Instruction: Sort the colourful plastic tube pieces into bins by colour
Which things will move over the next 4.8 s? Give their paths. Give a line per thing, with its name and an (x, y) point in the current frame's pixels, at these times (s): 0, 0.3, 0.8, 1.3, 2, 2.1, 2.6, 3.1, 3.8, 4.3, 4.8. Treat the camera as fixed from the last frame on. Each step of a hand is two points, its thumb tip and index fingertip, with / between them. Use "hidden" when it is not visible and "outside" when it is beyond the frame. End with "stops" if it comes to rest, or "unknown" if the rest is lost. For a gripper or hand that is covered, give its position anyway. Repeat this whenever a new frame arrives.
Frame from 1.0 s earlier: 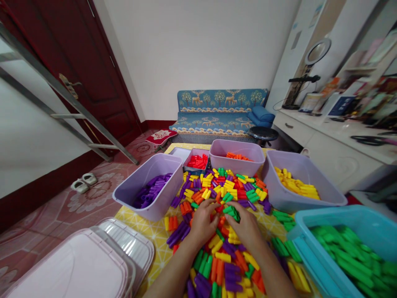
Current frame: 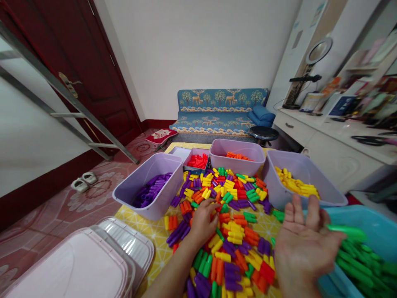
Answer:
bunch of green tube pieces: (228, 198) (228, 198) (225, 205) (226, 210) (334, 220) hidden hidden hidden hidden hidden hidden
bunch of yellow tube pieces: hidden hidden hidden (231, 192) (231, 192) (231, 192) (231, 193) (228, 201) (284, 174) hidden hidden
left hand: (216, 214)/(223, 206) (215, 214)/(223, 207) (212, 208)/(217, 199) (214, 209)/(219, 203) stops
right hand: (341, 232)/(322, 202) (294, 211)/(286, 195) (237, 212)/(224, 195) (227, 211)/(222, 205) (343, 225)/(313, 198) (335, 223)/(308, 197) (235, 199)/(231, 185) (232, 203)/(229, 196) (280, 182)/(286, 182) (237, 244)/(233, 214) (229, 225)/(221, 203)

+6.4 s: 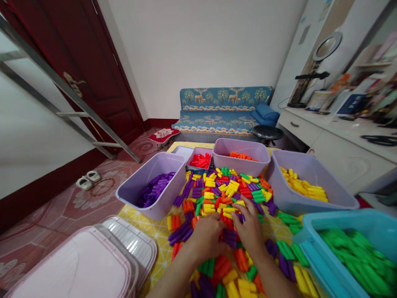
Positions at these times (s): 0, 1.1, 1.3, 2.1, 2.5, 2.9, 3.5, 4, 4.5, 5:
bunch of purple tube pieces: (228, 238) (225, 213) (224, 213) (162, 180) hidden hidden hidden hidden hidden hidden
bunch of purple tube pieces: (197, 193) (197, 193) (197, 193) (197, 193) (197, 193) (196, 194) (198, 196) (224, 205) (226, 209) (223, 202)
left hand: (230, 249)/(225, 233) (219, 218)/(220, 220) (220, 219)/(224, 216) (165, 182)/(166, 182) (165, 183)/(164, 185) (197, 194)/(201, 188) (198, 201)/(200, 193) (222, 209)/(224, 196) (224, 212)/(228, 205) (220, 206)/(221, 200)
right hand: (235, 212)/(233, 206) (228, 216)/(226, 210) (228, 216)/(226, 209) (228, 216)/(226, 210) (228, 215)/(226, 210) (228, 216)/(226, 211) (228, 216)/(226, 211) (229, 214)/(229, 205) (232, 213)/(230, 209) (234, 211)/(231, 206)

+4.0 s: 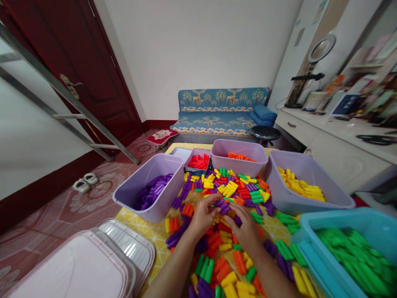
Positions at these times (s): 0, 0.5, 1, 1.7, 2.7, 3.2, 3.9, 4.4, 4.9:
bunch of purple tube pieces: (222, 206) (225, 210) (222, 204) (161, 178) hidden hidden hidden hidden hidden
bunch of yellow tube pieces: hidden hidden hidden (226, 222) (226, 222) (223, 213) (295, 191) hidden hidden
left hand: (221, 210)/(222, 197) (223, 214)/(226, 207) (218, 207)/(219, 202) (160, 180)/(166, 173) (208, 226)/(213, 206) (212, 208)/(214, 197) (212, 209)/(214, 199) (213, 208)/(214, 197) (214, 211)/(218, 198)
right hand: (227, 216)/(227, 207) (231, 214)/(228, 211) (232, 212)/(230, 208) (232, 213)/(229, 209) (229, 229)/(229, 215) (223, 216)/(222, 211) (283, 189)/(287, 190) (251, 192)/(249, 188) (222, 211)/(221, 201)

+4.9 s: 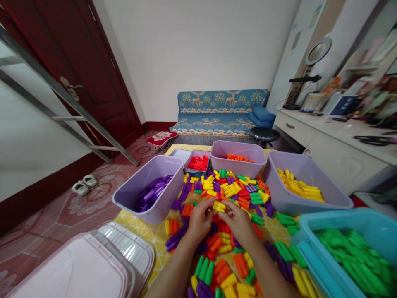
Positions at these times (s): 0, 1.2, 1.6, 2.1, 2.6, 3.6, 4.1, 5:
pile of mixed-colour tube pieces: (223, 225) (223, 225) (224, 225) (225, 218) (228, 216) (222, 205) (223, 206) (225, 207)
left hand: (213, 212)/(217, 199) (215, 210)/(219, 207) (207, 200)/(211, 197) (214, 266)/(215, 240) outside/(187, 263) (212, 223)/(205, 202) (189, 232)/(179, 217) (194, 200)/(189, 193)
right hand: (221, 212)/(220, 202) (234, 218)/(231, 208) outside (225, 234)/(219, 226) outside/(298, 288) (230, 215)/(238, 197) (236, 225)/(243, 209) (240, 222)/(244, 212)

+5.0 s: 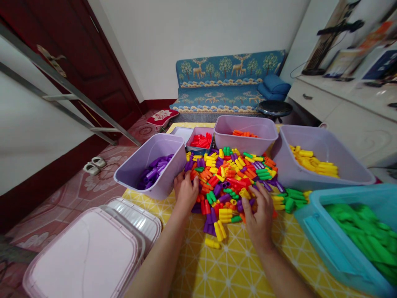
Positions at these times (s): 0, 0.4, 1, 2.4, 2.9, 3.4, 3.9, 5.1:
left hand: (197, 177)/(192, 171) (199, 176)/(192, 170) (232, 197)/(232, 180) (229, 194)/(223, 179) (232, 196)/(223, 177) (221, 189)/(220, 175) (208, 182)/(209, 174) (221, 177)/(219, 165)
right hand: (245, 198)/(250, 188) (244, 199)/(249, 188) (250, 200)/(255, 187) (267, 188)/(279, 181) (256, 184)/(265, 178) (226, 197)/(230, 173) (225, 208)/(219, 204) (245, 180)/(244, 168)

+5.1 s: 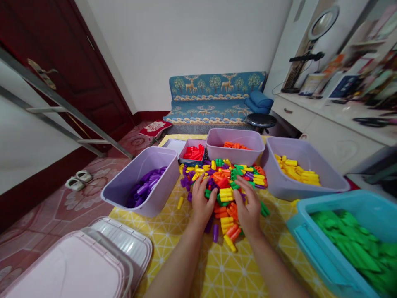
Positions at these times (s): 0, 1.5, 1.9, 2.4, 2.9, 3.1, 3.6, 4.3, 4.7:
bunch of red tube pieces: hidden hidden hidden (222, 193) (214, 191) (213, 188) (211, 188) (206, 178) (196, 155)
left hand: (214, 189)/(212, 177) (218, 194)/(220, 187) (216, 195)/(219, 189) (219, 196)/(219, 188) (213, 191)/(218, 189) (213, 191)/(213, 181) (211, 191)/(215, 186) (204, 183)/(200, 176) (200, 165)/(194, 152)
right hand: (237, 192)/(236, 180) (249, 185)/(246, 182) (243, 199)/(236, 189) (227, 193)/(225, 190) (237, 185)/(236, 180) (230, 191)/(229, 186) (230, 190)/(231, 186) (232, 187)/(231, 185) (232, 187)/(231, 185)

